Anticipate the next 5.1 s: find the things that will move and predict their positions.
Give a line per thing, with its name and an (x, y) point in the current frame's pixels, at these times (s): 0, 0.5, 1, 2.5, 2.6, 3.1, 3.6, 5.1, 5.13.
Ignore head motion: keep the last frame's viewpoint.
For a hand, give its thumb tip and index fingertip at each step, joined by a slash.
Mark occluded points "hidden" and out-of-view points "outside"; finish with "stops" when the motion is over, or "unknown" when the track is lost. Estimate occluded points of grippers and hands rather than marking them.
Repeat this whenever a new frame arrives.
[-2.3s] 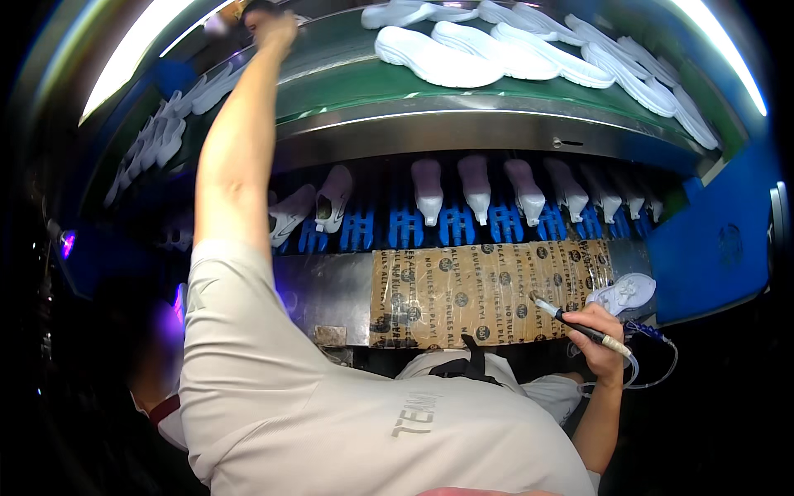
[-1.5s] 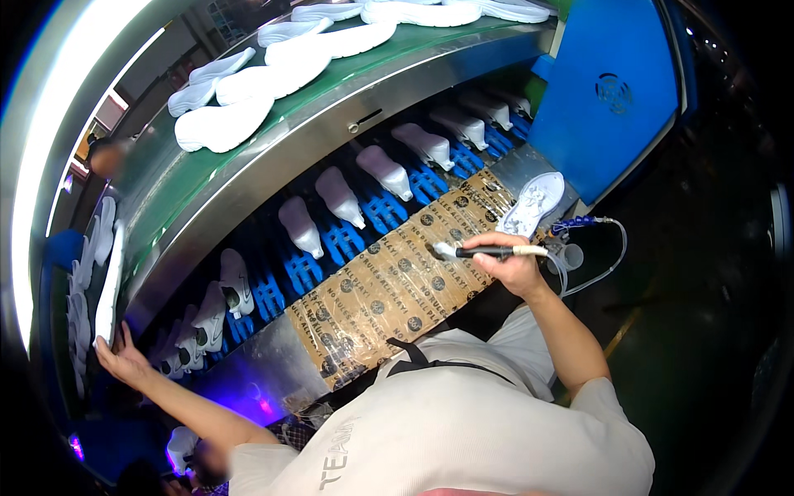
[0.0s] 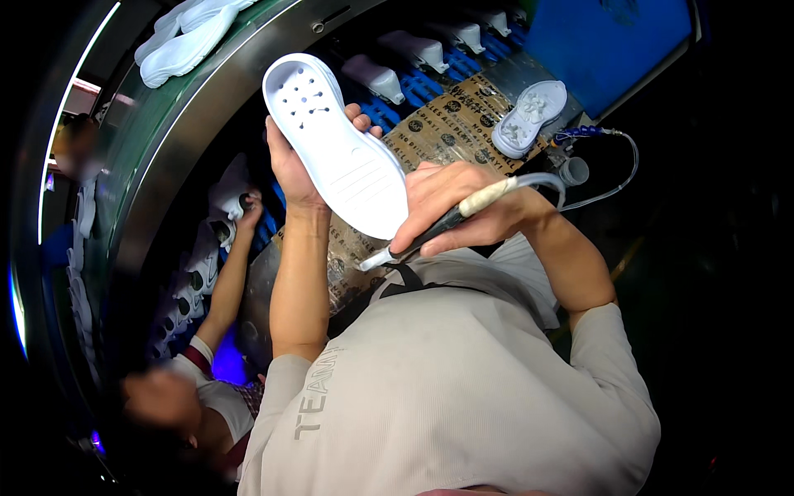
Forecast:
glue brush with hose: (437, 226) (429, 221) (437, 199) (459, 166) (468, 163) (482, 132) (392, 156) (425, 216) (426, 210)
white shoe sole: (337, 146) (357, 131) (346, 168) (136, 100) stops
white shoe sole: hidden hidden hidden (84, 203) (97, 188) (263, 247) (370, 223) (348, 171) (348, 172)
left hand: (275, 116)/(335, 87) (331, 57)/(378, 75) (363, 93)/(371, 115) (98, 205)/(88, 221) (98, 203)/(92, 218) (180, 234)/(204, 185) (305, 189)/(359, 166) (358, 91)/(369, 121) (359, 91)/(369, 121)
right hand: (422, 249)/(396, 237) (420, 246)/(394, 240) (427, 214)/(400, 209) (454, 184)/(434, 162) (461, 178)/(445, 156) (481, 138)/(469, 122) (375, 170)/(361, 152) (413, 245)/(384, 238) (411, 236)/(383, 229)

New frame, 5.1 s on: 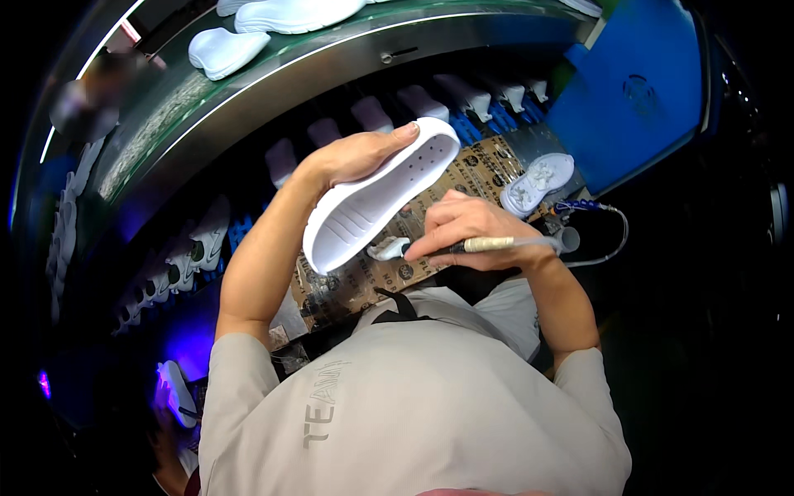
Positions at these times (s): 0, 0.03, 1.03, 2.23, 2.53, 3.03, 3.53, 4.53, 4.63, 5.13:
glue brush with hose: (449, 247) (452, 241) (506, 203) (449, 212) (466, 207) (492, 229) (465, 233) (458, 254) (452, 279) (430, 260)
white shoe sole: (378, 196) (378, 196) (304, 135) (246, 35) stops
white shoe sole: hidden hidden hidden (68, 227) (102, 162) (381, 276) (418, 244) (366, 160) (376, 162) (387, 197)
left hand: (419, 129)/(413, 157) (419, 129)/(412, 157) (270, 51)/(340, 65) (73, 225)/(62, 240) (71, 229)/(83, 201) (361, 218)/(412, 224) (385, 192)/(419, 187) (314, 107)/(396, 107) (330, 99)/(411, 111) (418, 126)/(417, 152)
right hand: (432, 269)/(411, 257) (433, 261)/(413, 249) (486, 219)/(478, 197) (441, 226)/(428, 207) (453, 217)/(445, 198) (481, 231)/(471, 215) (452, 232)/(448, 211) (439, 283)/(423, 266) (433, 294)/(415, 282) (427, 271)/(408, 260)

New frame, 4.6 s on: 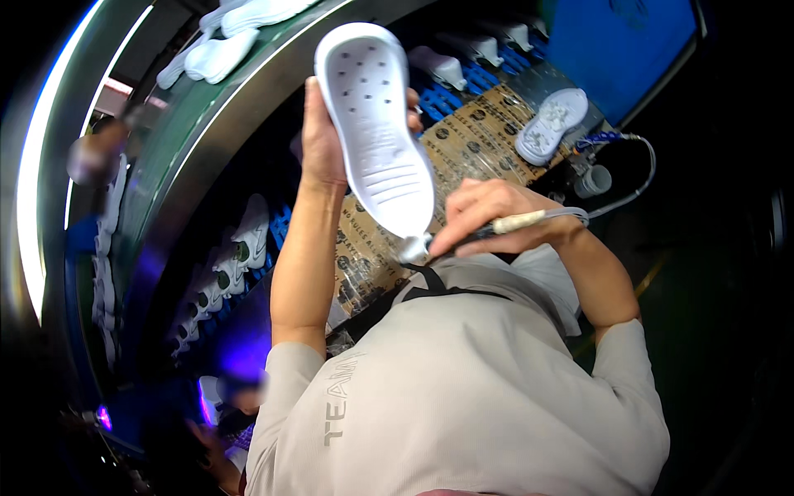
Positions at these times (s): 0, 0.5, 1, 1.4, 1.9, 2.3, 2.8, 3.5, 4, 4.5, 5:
glue brush with hose: (474, 233) (449, 217) (465, 198) (472, 171) (485, 159) (469, 175) (471, 192) (458, 188) (457, 185) (464, 160) (419, 164)
white shoe sole: (375, 130) (399, 164) (367, 196) (345, 201) (179, 100) stops
white shoe sole: hidden hidden hidden hidden hidden hidden hidden (134, 176) (149, 206) (374, 197) (394, 202)
left hand: (307, 82)/(393, 72) (408, 86)/(419, 112) (392, 119)/(389, 144) (363, 127)/(371, 156) (119, 121)/(134, 117) (149, 162)/(149, 159) (133, 149)/(127, 151) (124, 169)/(125, 170) (139, 200)/(119, 211) (317, 188)/(358, 158) (339, 179)/(376, 154)
right hand: (457, 252)/(435, 242) (449, 229)/(426, 220) (454, 216)/(429, 205) (459, 200)/(433, 189) (468, 174)/(451, 154) (461, 182)/(452, 167) (463, 198)/(457, 183) (448, 191)/(440, 178) (447, 187)/(440, 173) (454, 168)/(443, 154) (407, 190)/(391, 175)

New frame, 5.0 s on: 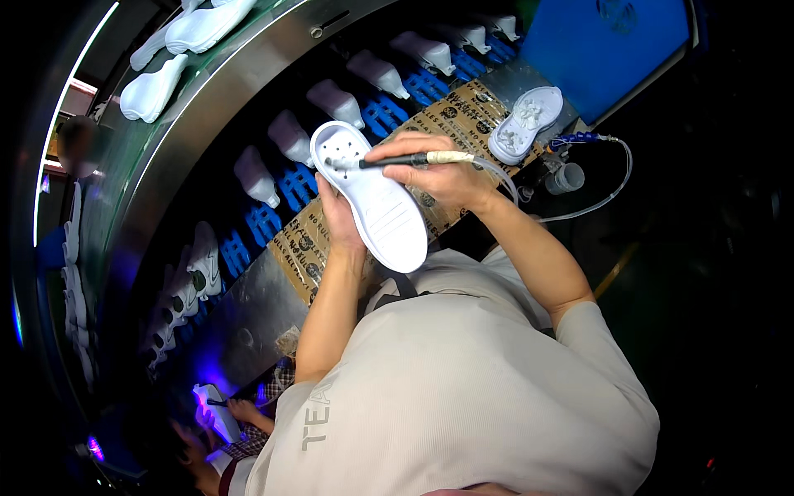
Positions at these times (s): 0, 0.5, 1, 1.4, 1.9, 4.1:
glue brush with hose: (399, 160) (389, 214) (419, 248) (413, 217) (418, 202) (422, 207)
white shoe sole: (370, 198) (337, 178) (296, 153) (339, 124) (373, 157) (161, 75)
left hand: (313, 175)/(351, 149) (285, 160)/(340, 131) (238, 131)/(295, 92) (271, 73)/(363, 66) (381, 91)/(385, 121) (87, 267)/(81, 285)
right hand: (386, 187)/(370, 171) (378, 227)/(357, 214) (400, 274)/(376, 265) (401, 242)/(376, 228) (413, 223)/(391, 213) (414, 226)/(397, 211)

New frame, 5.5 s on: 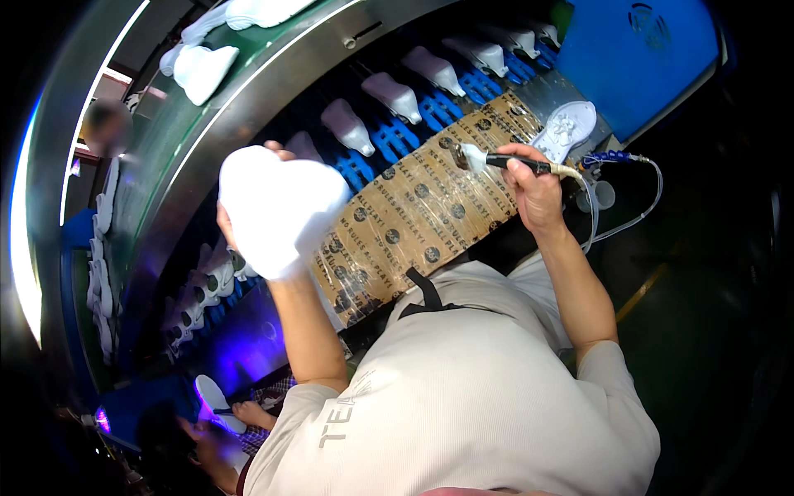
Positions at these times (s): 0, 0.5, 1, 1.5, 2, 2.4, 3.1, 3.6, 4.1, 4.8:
glue brush with hose: (519, 162) (439, 180) (422, 234) (438, 270) (437, 259) (442, 216) (473, 215) (474, 206) (477, 200) (471, 209)
white shoe sole: (279, 208) (406, 238) (379, 200) (338, 169) (371, 138) (397, 163) (353, 192) (329, 187) (174, 97) (174, 97)
left hand: (219, 201)/(252, 149) (360, 202)/(415, 191) (336, 177)/(381, 154) (277, 154)/(332, 118) (310, 94)/(386, 94) (389, 101)/(405, 121) (362, 135)/(375, 159) (307, 129)/(338, 142) (128, 136)/(134, 144) (122, 293)/(117, 304)
right hand: (508, 165)/(500, 151) (424, 188)/(414, 170) (408, 257)/(388, 240) (422, 300)/(399, 290) (425, 285)/(402, 275) (425, 232)/(402, 220) (450, 233)/(425, 221) (455, 223)/(431, 204) (474, 214)/(453, 196) (467, 225)/(451, 212)

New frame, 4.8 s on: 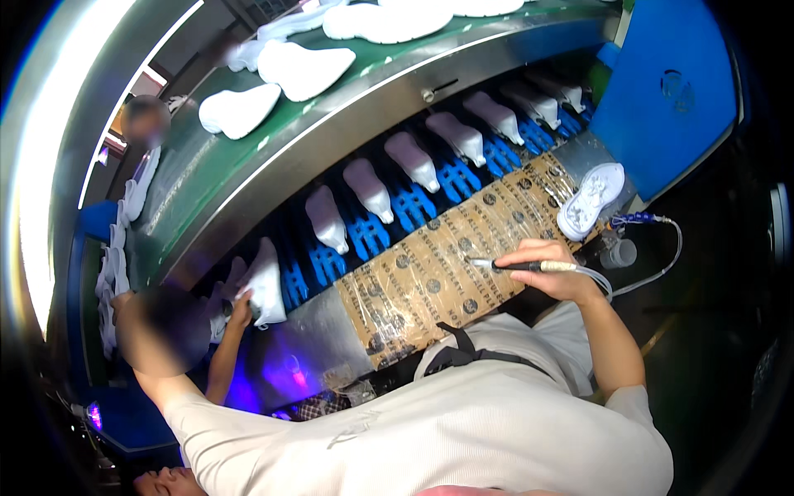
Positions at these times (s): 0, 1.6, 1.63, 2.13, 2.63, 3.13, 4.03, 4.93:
glue brush with hose: (521, 265) (499, 253) (493, 259) (492, 283) (512, 294) (525, 290) (539, 293) (549, 242)
white shoe sole: hidden (475, 272) (471, 270) (442, 242) (413, 205) (477, 215) (456, 255) (333, 196)
left hand: (138, 286)/(131, 295) (429, 237)/(467, 224) (427, 236)/(464, 222) (398, 214)/(445, 195) (353, 171)/(430, 151) (470, 142)/(489, 162) (485, 197)/(471, 210) (279, 143)/(345, 142)
right hand: (516, 279)/(503, 267) (482, 254)/(475, 238) (477, 262)/(469, 247) (474, 293)/(462, 276) (489, 315)/(476, 295) (501, 311)/(486, 296) (521, 311)/(502, 305) (535, 257)/(521, 236)

